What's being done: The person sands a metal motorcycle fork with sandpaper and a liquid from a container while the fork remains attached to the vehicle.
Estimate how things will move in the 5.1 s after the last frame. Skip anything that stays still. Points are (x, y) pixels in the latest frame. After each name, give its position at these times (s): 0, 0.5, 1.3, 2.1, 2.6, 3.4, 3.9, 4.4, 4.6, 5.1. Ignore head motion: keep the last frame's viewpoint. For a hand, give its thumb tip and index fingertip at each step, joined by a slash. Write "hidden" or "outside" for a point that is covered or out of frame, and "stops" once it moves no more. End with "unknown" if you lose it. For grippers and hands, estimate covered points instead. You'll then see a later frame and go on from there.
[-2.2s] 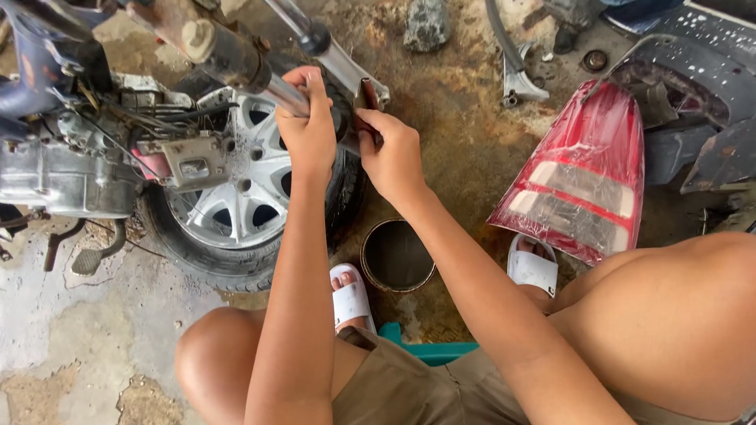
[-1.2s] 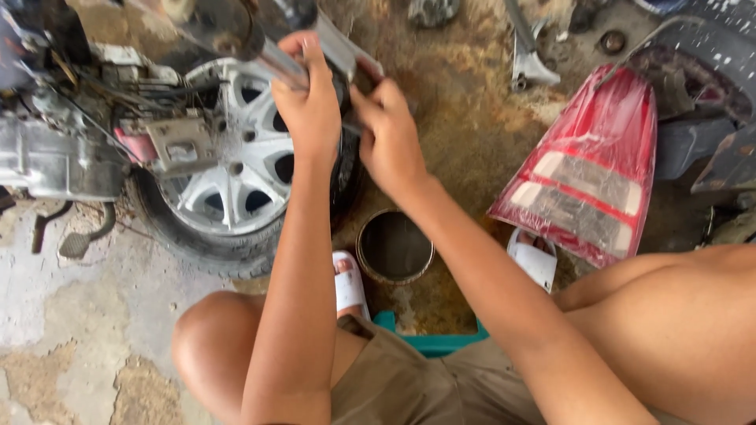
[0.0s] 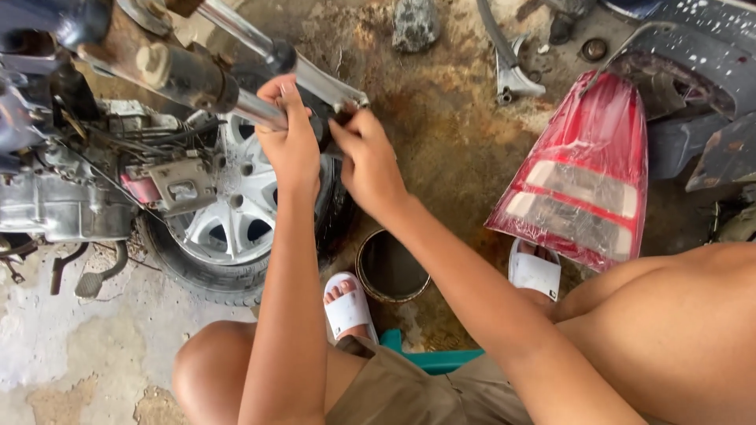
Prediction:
folded brown sandpaper: (346, 113) (369, 122) (347, 87) (345, 101) (348, 106) (357, 122) (349, 130) (370, 89) (380, 100) (381, 96)
metal motorcycle front fork: (265, 112) (264, 116) (278, 92) (278, 95) (279, 95) (251, 131) (246, 131) (273, 87) stops
left hand: (288, 88)/(297, 83) (287, 89)/(297, 87) (309, 69)/(316, 68) (303, 70)/(311, 72) (305, 74)/(311, 66) (272, 103)/(294, 99) (267, 105)/(292, 103) (288, 63)/(306, 59) (291, 66)/(309, 68) (292, 63)/(306, 60)
right hand: (336, 135)/(327, 121) (367, 141)/(357, 128) (348, 108)/(330, 95) (346, 118)/(331, 108) (346, 116)/(332, 116) (356, 136)/(345, 127) (328, 153)/(326, 135) (347, 117)/(341, 109) (339, 107)/(337, 102) (341, 105)/(340, 101)

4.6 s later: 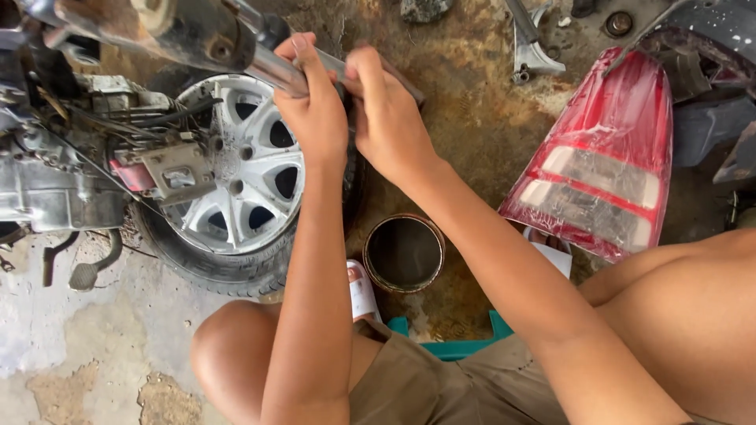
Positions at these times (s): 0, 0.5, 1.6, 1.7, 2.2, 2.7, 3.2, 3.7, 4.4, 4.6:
folded brown sandpaper: (402, 85) (402, 81) (358, 93) (355, 95) (374, 109) (355, 113) (371, 103) (373, 90) stops
metal motorcycle front fork: (283, 74) (280, 69) (277, 72) (278, 76) (261, 112) (254, 121) (249, 123) (262, 110) stops
left hand: (300, 45)/(319, 47) (301, 41)/(315, 37) (297, 42)/(316, 46) (298, 46)/(317, 50) (295, 84)/(298, 86) (300, 106)/(286, 102) (299, 108)/(279, 100) (303, 95)/(292, 94) (304, 104)/(296, 96) (301, 100)/(291, 100)
right hand: (353, 93)/(353, 88) (355, 90)/(356, 86) (361, 104)/(363, 102) (359, 108)/(362, 102) (380, 118)/(388, 107) (350, 133)/(355, 121) (341, 126)/(339, 120) (355, 121)/(351, 130) (352, 109)/(356, 130) (345, 108)/(346, 124)

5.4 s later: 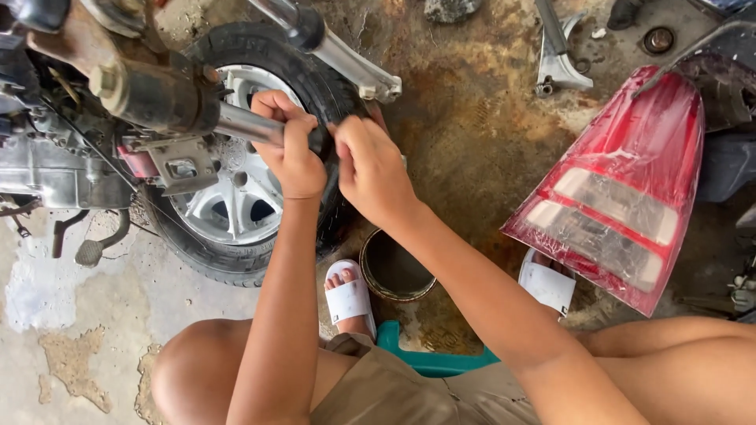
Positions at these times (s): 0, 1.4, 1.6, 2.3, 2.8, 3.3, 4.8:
folded brown sandpaper: (371, 116) (348, 139) (335, 117) (321, 132) (322, 137) (324, 141) (320, 134)
metal motorcycle front fork: (257, 128) (233, 147) (234, 145) (230, 146) (231, 143) (233, 143) (236, 148)
left hand: (302, 114)/(285, 111) (281, 135)/(267, 125) (283, 134)/(271, 123) (280, 134)/(269, 118) (275, 138)/(263, 121) (273, 139)/(259, 121) (284, 139)/(257, 110)
right hand: (343, 136)/(347, 159) (345, 154)/(338, 139) (330, 141)/(321, 125) (316, 162)/(311, 146) (308, 162)/(302, 154) (314, 169)/(303, 162) (317, 163)/(311, 145)

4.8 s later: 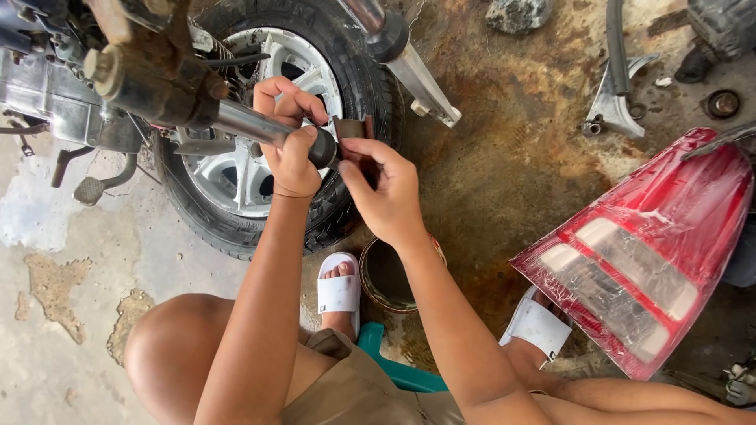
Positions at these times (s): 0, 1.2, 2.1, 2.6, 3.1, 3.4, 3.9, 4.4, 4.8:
folded brown sandpaper: (353, 132) (344, 140) (349, 134) (350, 143) (348, 134) (348, 144) (332, 118) stops
left hand: (314, 128)/(291, 90) (307, 126)/(295, 94) (311, 131)/(296, 99) (310, 125)/(295, 87) (313, 130)/(296, 88) (312, 130)/(295, 87) (315, 135)/(288, 78) (319, 127)/(289, 73) (320, 123)/(278, 63)
right hand: (342, 162)/(341, 142) (342, 146)/(334, 131) (343, 134)/(337, 136) (345, 146)/(340, 147) (347, 140)/(342, 145) (343, 159)/(343, 155) (341, 116)/(332, 134) (332, 111)/(328, 135) (341, 118)/(321, 130)

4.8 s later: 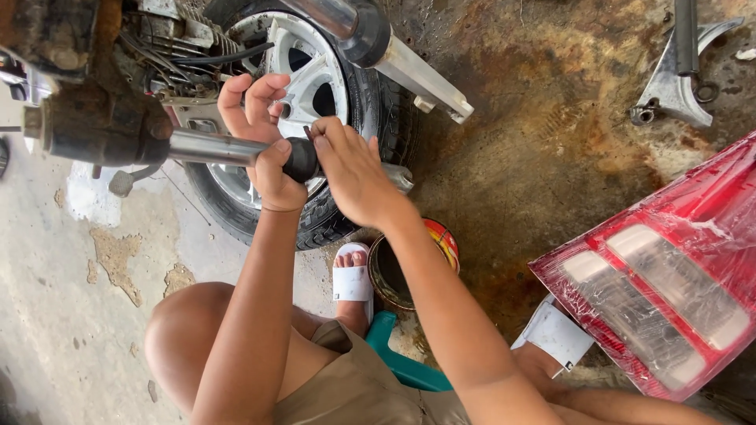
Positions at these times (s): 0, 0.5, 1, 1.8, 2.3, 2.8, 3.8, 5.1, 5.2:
folded brown sandpaper: (311, 133) (287, 118) (330, 170) (318, 172) (353, 191) (384, 174) (387, 224) (420, 133) (399, 154)
metal motorcycle front fork: (227, 150) (224, 151) (223, 157) (246, 144) (264, 135) (288, 113) (259, 136) (301, 93) (299, 83)
left hand: (289, 145)/(243, 82) (289, 126)/(244, 74) (282, 153)/(240, 98) (292, 145)/(276, 118) (307, 147)/(301, 103) (329, 127)/(321, 73) (315, 149)/(306, 101) (348, 105)/(355, 52) (346, 99)/(346, 39)
right hand: (318, 135)/(304, 142) (286, 119)/(273, 123) (287, 223)/(308, 145) (324, 195)/(311, 147) (345, 217)/(326, 167) (366, 203)/(355, 148) (399, 241)/(361, 212) (399, 170)/(378, 113) (382, 188)/(368, 139)

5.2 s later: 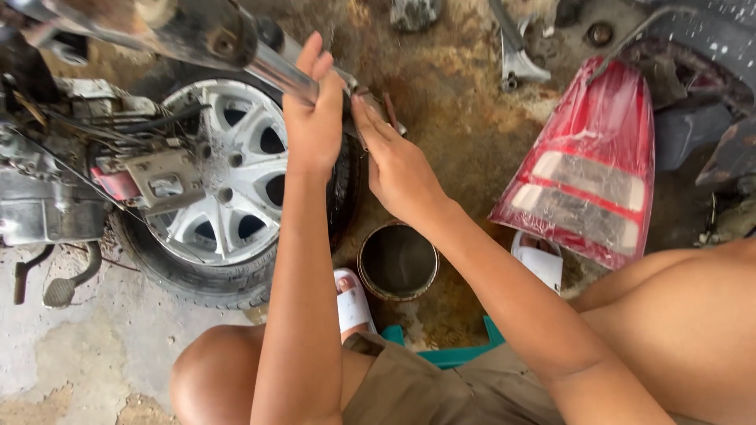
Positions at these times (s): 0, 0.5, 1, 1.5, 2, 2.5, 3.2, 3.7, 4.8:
folded brown sandpaper: (380, 111) (361, 108) (371, 104) (381, 101) (387, 112) (361, 130) (347, 145) (327, 131) (322, 135)
metal motorcycle front fork: (288, 77) (296, 76) (302, 82) (297, 78) (292, 75) (293, 82) (248, 142) (242, 144) (229, 138)
left hand: (331, 74)/(316, 39) (328, 72)/(319, 50) (340, 81)/(349, 71) (334, 70)/(318, 46) (335, 72)/(314, 52) (340, 82)/(328, 118) (303, 143)/(269, 109) (302, 137)/(266, 94) (247, 101)/(277, 99)
right hand: (371, 150)/(356, 101) (378, 138)/(350, 94) (353, 119)/(332, 79) (371, 138)/(354, 88) (365, 186)/(357, 99) (351, 145)/(337, 84) (300, 218)/(318, 142) (297, 211)/(301, 119) (286, 217)/(295, 126)

